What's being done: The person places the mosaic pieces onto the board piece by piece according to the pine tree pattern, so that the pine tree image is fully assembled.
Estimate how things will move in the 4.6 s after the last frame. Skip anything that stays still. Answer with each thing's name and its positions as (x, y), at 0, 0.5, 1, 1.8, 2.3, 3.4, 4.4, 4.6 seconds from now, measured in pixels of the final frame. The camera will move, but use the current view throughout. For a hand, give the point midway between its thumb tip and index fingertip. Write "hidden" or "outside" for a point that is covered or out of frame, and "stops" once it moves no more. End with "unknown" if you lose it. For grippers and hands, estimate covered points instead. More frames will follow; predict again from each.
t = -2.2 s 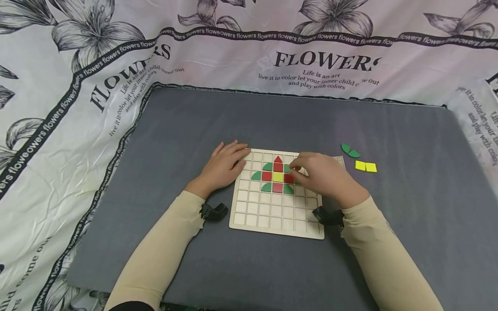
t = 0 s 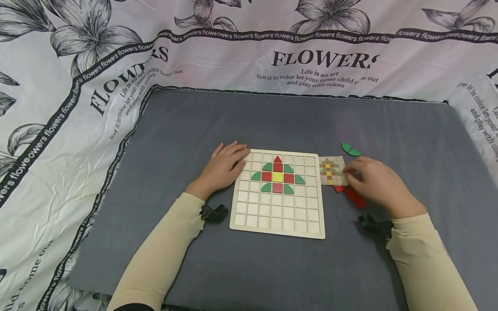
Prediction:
yellow square tile: (360, 163) (360, 163) (361, 165) (360, 173) (360, 174) (355, 174) (351, 175) (341, 178)
right hand: (348, 174) (357, 174) (360, 167) (360, 175) (361, 175) (357, 176) (352, 178) (343, 181)

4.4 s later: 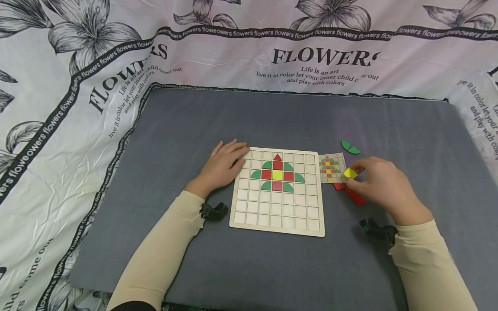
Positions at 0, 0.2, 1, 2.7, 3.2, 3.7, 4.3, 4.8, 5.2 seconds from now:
yellow square tile: (351, 174) (341, 176) (313, 185) (278, 199) stops
right hand: (352, 176) (343, 179) (316, 188) (281, 201) (281, 199) (281, 198) (280, 199) (285, 195) (295, 189)

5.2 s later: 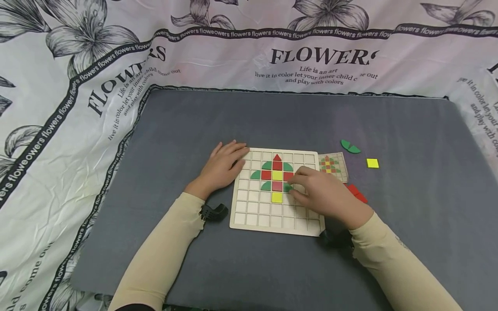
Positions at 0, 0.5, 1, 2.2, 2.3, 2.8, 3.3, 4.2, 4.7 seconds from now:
red square tile: hidden hidden hidden (347, 185) (347, 185) (344, 187) (335, 190) (298, 191) (273, 194)
right hand: (294, 190) (312, 188) (333, 190) (346, 189) (347, 188) (351, 193) (340, 196) (301, 195) (276, 198)

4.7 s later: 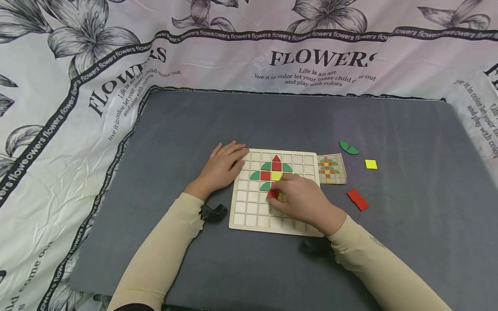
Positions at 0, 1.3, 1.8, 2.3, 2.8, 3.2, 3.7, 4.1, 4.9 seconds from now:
red square tile: (354, 196) (354, 196) (354, 196) (354, 196) (354, 196) (354, 196) (354, 196) (355, 195) (342, 197)
right hand: (276, 198) (268, 198) (274, 197) (289, 194) (309, 194) (326, 195) (344, 194) (352, 194) (340, 197)

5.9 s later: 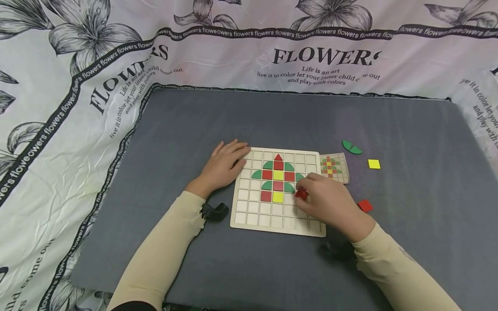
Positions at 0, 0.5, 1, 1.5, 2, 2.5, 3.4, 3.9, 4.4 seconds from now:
red square tile: (301, 195) (291, 198) stops
right hand: (302, 196) (293, 201) (290, 203) (289, 202) (293, 196) (317, 170) (353, 149) stops

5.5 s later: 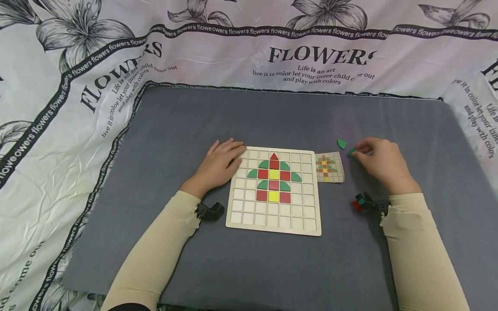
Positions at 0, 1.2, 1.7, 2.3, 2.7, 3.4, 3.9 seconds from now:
green quarter-circle tile: (354, 152) (311, 176) (300, 192) (296, 197) stops
right hand: (356, 151) (314, 176) (303, 192) (300, 197) (299, 199) (301, 195) (316, 171)

